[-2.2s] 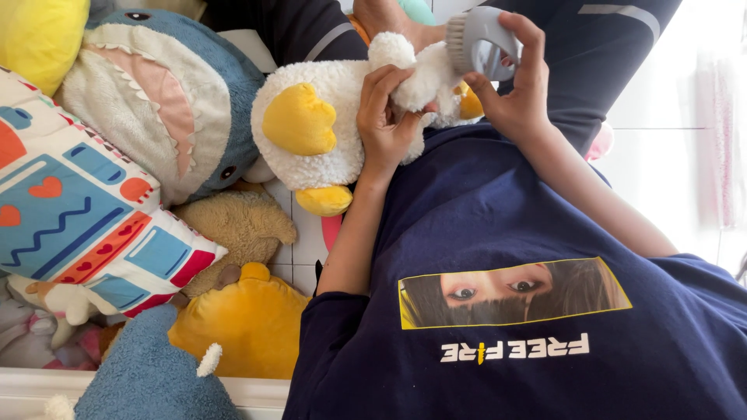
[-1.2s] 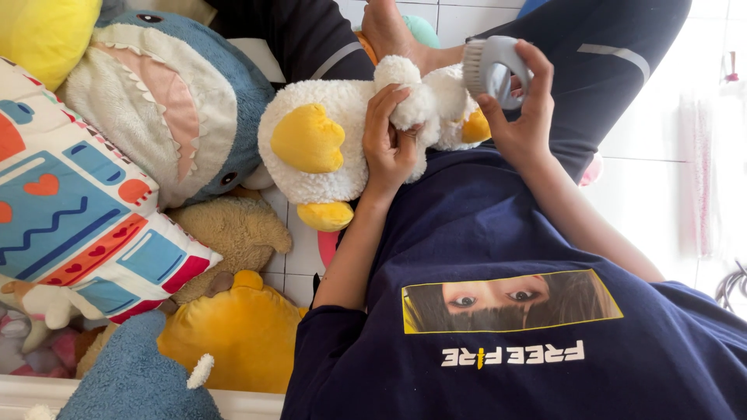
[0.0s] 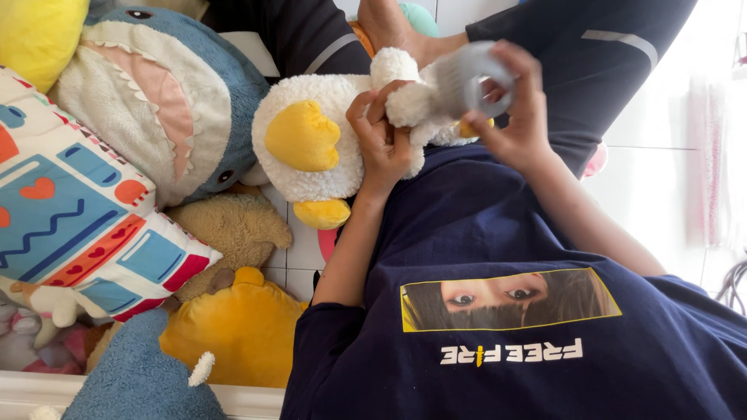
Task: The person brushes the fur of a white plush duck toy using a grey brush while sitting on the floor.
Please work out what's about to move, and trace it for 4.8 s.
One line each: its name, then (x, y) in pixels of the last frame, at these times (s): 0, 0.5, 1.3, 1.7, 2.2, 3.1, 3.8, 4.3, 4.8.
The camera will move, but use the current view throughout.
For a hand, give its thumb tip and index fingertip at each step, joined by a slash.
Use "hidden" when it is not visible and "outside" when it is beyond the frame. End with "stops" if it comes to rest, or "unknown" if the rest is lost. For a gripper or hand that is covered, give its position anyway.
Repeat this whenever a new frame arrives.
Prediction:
grey brush: (475, 81) (486, 80) (467, 85) (449, 103) (459, 94) (474, 85) (450, 110) (459, 87) (466, 79)
left hand: (402, 120)/(378, 96) (409, 119)/(380, 98) (409, 117)/(372, 97) (399, 116)/(377, 87) (402, 118)/(399, 94) (427, 123)/(381, 89) (404, 117)/(378, 114) (405, 109)/(391, 79) (419, 112)/(427, 103)
right hand: (468, 113)/(496, 54) (474, 108)/(511, 52) (457, 110)/(482, 62) (443, 135)/(464, 89) (450, 126)/(480, 77) (459, 123)/(520, 54) (440, 144)/(468, 89) (453, 114)/(476, 61) (463, 97)/(483, 41)

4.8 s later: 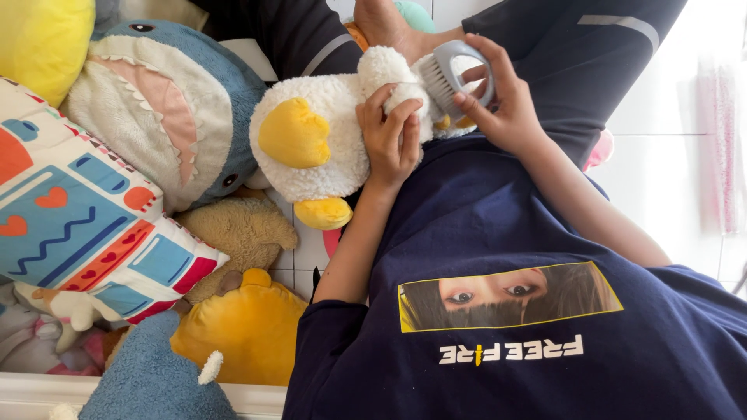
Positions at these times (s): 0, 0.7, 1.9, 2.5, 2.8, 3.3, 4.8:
white plush duck: (347, 125) (343, 120) (346, 121) (351, 122) (352, 122) (350, 123) (376, 102)
grey brush: (458, 78) (451, 71) (476, 58) (470, 68) (483, 58) (493, 54) (509, 46)
left hand: (412, 113)/(420, 104) (409, 107)/(378, 92) (408, 105)/(383, 91) (409, 110)/(390, 93) (408, 109)/(392, 94) (402, 112)/(390, 98) (438, 101)/(400, 71)
right hand: (455, 96)/(472, 40) (441, 101)/(470, 29) (460, 76)/(489, 22) (461, 97)/(485, 28) (476, 87)/(492, 23) (488, 83)/(501, 26) (498, 69)/(530, 33)

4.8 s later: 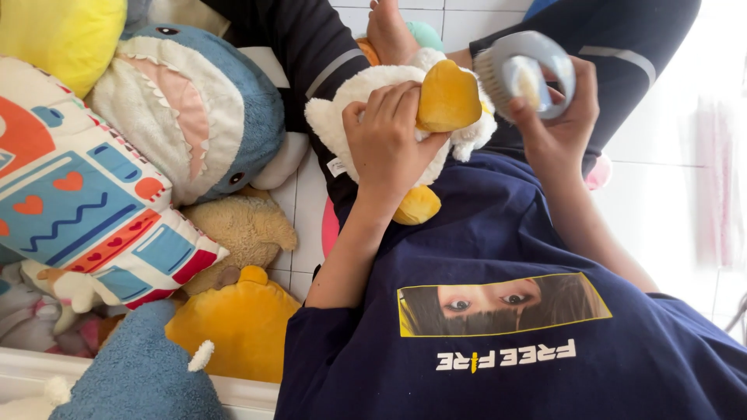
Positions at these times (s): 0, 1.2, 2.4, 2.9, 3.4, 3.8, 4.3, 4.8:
white plush duck: (394, 119) (408, 116) (404, 120) (405, 120) stops
grey brush: (525, 77) (536, 71) (526, 107) (514, 110) (541, 78) (527, 93) (553, 71) (560, 65)
left hand: (454, 122)/(420, 92) (464, 126)/(442, 98) (462, 133)/(440, 107) (465, 129)/(439, 107) (466, 130)/(437, 106) (464, 125)/(440, 100) (470, 126)/(441, 98) (463, 121)/(438, 96)
right hand: (514, 98)/(547, 66) (514, 100)/(562, 69) (515, 148)/(549, 119) (506, 147)/(532, 116) (521, 111)/(582, 105) (517, 132)/(564, 111) (536, 105)/(607, 88) (542, 96)/(610, 96)

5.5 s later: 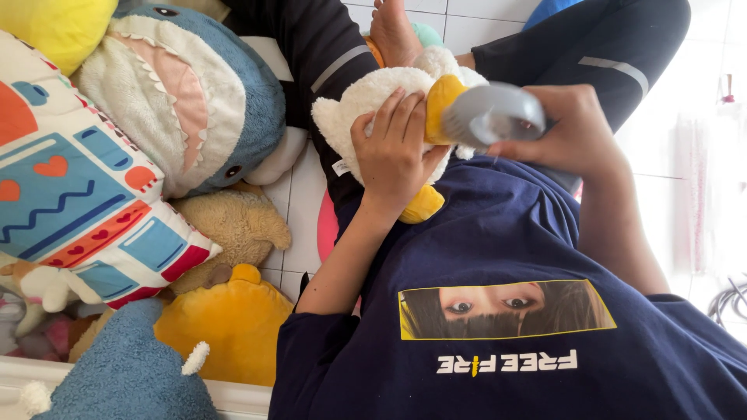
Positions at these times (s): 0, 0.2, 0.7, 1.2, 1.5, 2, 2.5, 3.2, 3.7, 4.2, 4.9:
grey brush: (495, 117) (531, 82) (524, 94) (505, 103) (527, 65) (520, 79) (487, 113) (523, 66) (509, 84) (484, 118) (519, 75)
right hand: (488, 153)/(511, 123) (510, 112)/(569, 113) (510, 136)/(545, 114) (498, 142)/(525, 108) (514, 85)/(563, 95) (508, 104)/(554, 106) (483, 148)/(508, 115) (508, 83)/(559, 94) (498, 110)/(540, 110) (480, 153)/(502, 111) (505, 94)/(554, 105)

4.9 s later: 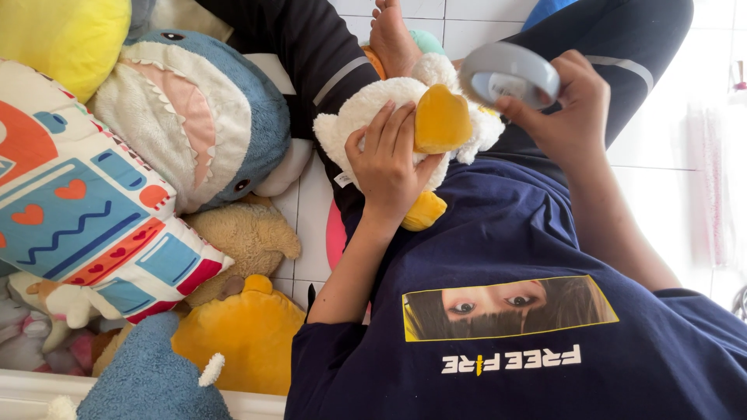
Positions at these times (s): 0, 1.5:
grey brush: (509, 77) (493, 115)
right hand: (496, 96)/(546, 104) (497, 153)/(505, 120)

